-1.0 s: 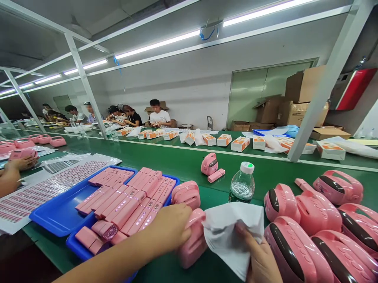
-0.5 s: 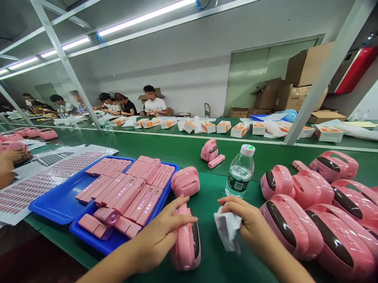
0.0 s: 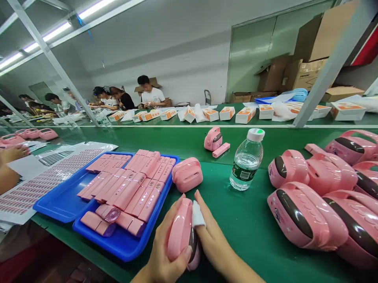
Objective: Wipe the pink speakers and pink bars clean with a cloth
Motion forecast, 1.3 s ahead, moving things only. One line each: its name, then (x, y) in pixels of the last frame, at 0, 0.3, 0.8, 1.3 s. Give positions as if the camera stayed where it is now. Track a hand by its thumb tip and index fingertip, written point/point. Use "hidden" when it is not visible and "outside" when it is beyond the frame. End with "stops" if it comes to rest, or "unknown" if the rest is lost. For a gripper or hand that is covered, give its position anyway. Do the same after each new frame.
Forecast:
white cloth: (198, 215) (188, 222) (191, 229) (228, 212)
pink speaker with handle: (183, 233) (175, 231) (178, 229) (184, 247)
left hand: (187, 242)/(180, 201) (176, 234)/(174, 198) (184, 241)/(179, 202) (158, 226)/(176, 200)
right hand: (193, 222)/(195, 197) (185, 234)/(186, 205) (186, 237)/(190, 203) (230, 197)/(223, 191)

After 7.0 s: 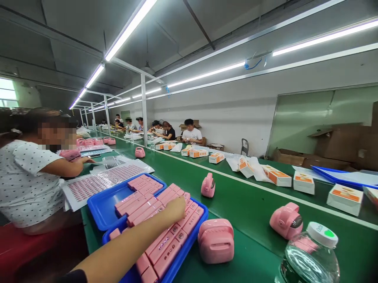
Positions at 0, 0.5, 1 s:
pink rectangular bar: (185, 200) outside outside
left hand: (189, 210)/(187, 204) outside outside

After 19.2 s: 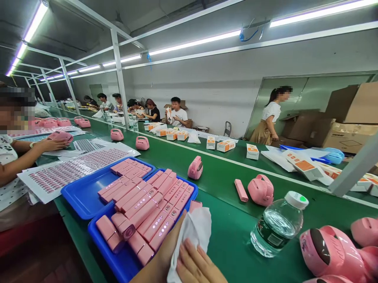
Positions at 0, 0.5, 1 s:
white cloth: (193, 236) (202, 241) (209, 224)
right hand: (190, 272)/(183, 249) (197, 238)/(191, 226) (209, 219)/(218, 200)

